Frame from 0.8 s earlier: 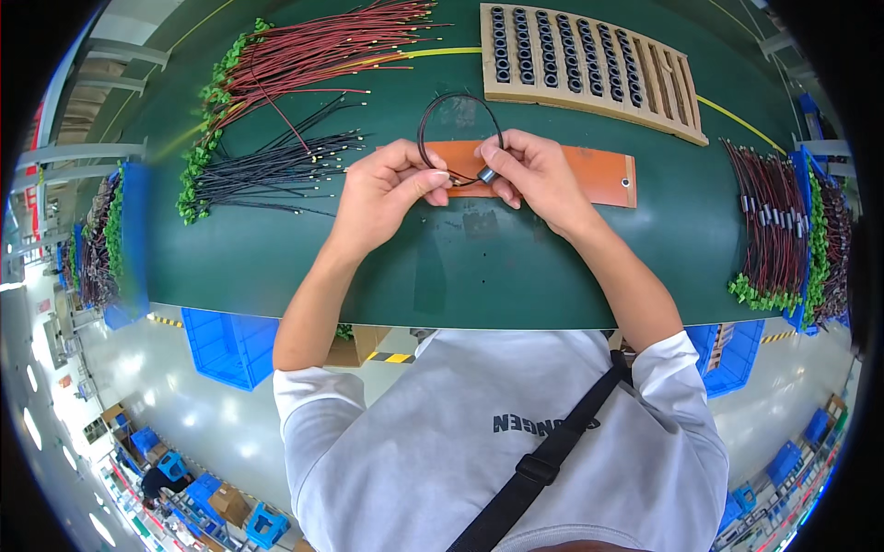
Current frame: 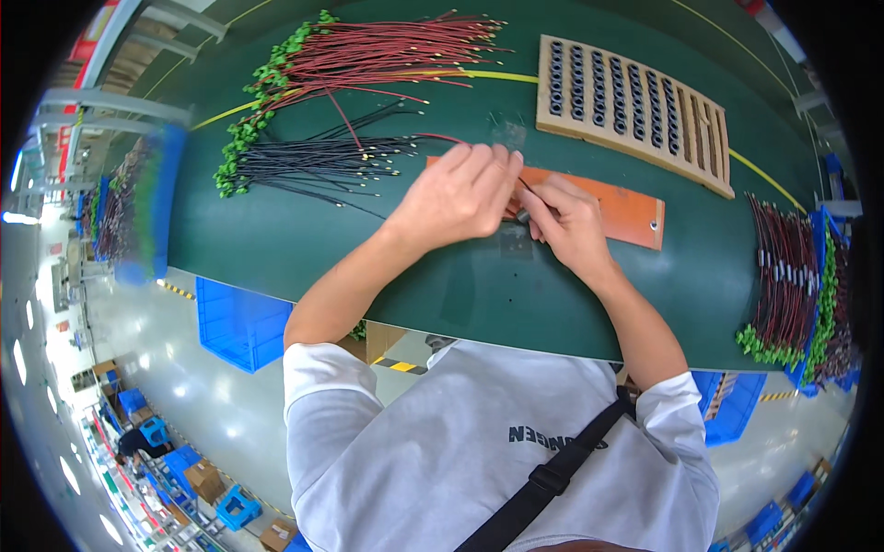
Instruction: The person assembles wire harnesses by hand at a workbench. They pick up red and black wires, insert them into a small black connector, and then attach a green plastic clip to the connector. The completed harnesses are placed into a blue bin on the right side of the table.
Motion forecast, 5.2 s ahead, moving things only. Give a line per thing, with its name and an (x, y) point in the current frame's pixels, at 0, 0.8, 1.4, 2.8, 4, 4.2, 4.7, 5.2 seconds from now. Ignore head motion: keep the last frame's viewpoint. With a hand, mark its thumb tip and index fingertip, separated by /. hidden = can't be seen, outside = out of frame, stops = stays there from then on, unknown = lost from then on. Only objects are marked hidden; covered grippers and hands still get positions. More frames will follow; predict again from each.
red and black wire harness with dark cylindrical core: (519, 213) (528, 202) (528, 199) (524, 200) (537, 202) (545, 199) (558, 190) (558, 192)
left hand: (488, 182)/(513, 150) (482, 198)/(477, 187) (497, 197)/(491, 192) (493, 203)/(489, 197) (530, 213)/(533, 192) (538, 207)/(544, 188) (579, 196)/(582, 196) (583, 194)/(584, 200)
right hand: (525, 195)/(525, 203) (534, 173)/(521, 191) (535, 173)/(520, 188) (532, 171)/(518, 191) (582, 188)/(574, 175) (622, 187)/(614, 178) (610, 188)/(603, 186) (604, 190)/(597, 198)

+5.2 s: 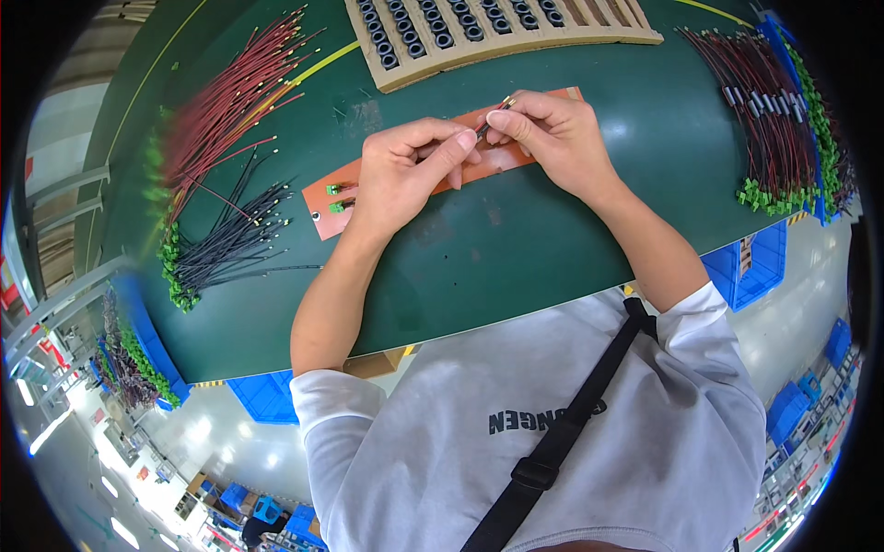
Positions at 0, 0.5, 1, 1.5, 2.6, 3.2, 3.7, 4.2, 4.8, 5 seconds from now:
red and black wire harness with dark cylindrical core: (439, 149) (427, 169) (432, 158) (432, 157) (474, 148) (501, 133) (484, 143) (478, 144) (478, 138) (473, 139)
left hand: (467, 136)/(476, 139) (421, 105)/(433, 95) (422, 186)/(421, 170) (422, 167)/(414, 163) (472, 155)/(464, 130) (532, 125)/(532, 128) (541, 120)/(538, 128) (513, 118)/(511, 114) (470, 145)/(474, 136) (469, 148)/(476, 139)
right hand: (490, 116)/(490, 127) (502, 117)/(516, 124) (517, 128)/(532, 130) (517, 128)/(533, 132) (546, 116)/(562, 126) (556, 112)/(575, 127) (550, 104)/(563, 117) (548, 100)/(569, 117) (551, 106)/(575, 121) (553, 106)/(577, 123)

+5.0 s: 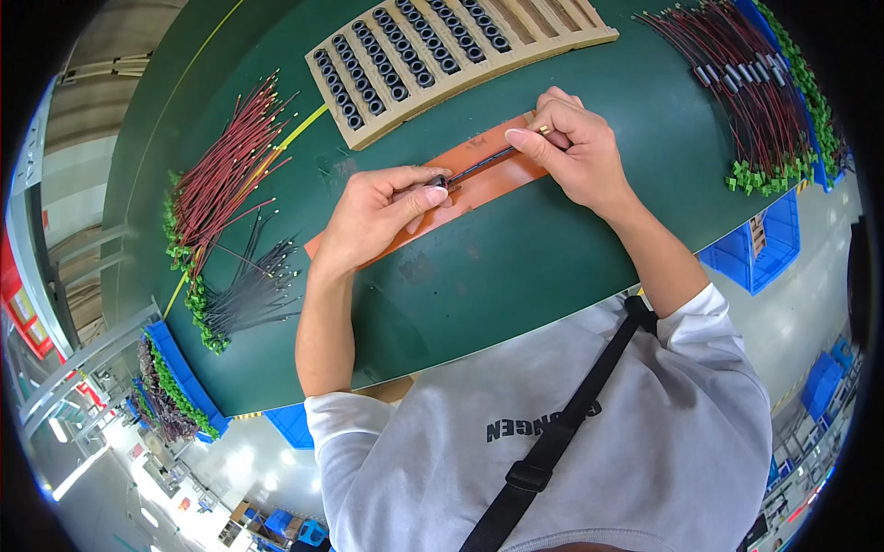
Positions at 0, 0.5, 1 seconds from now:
left hand: (439, 191)/(448, 179) (437, 206)/(443, 178) (438, 214)/(445, 182)

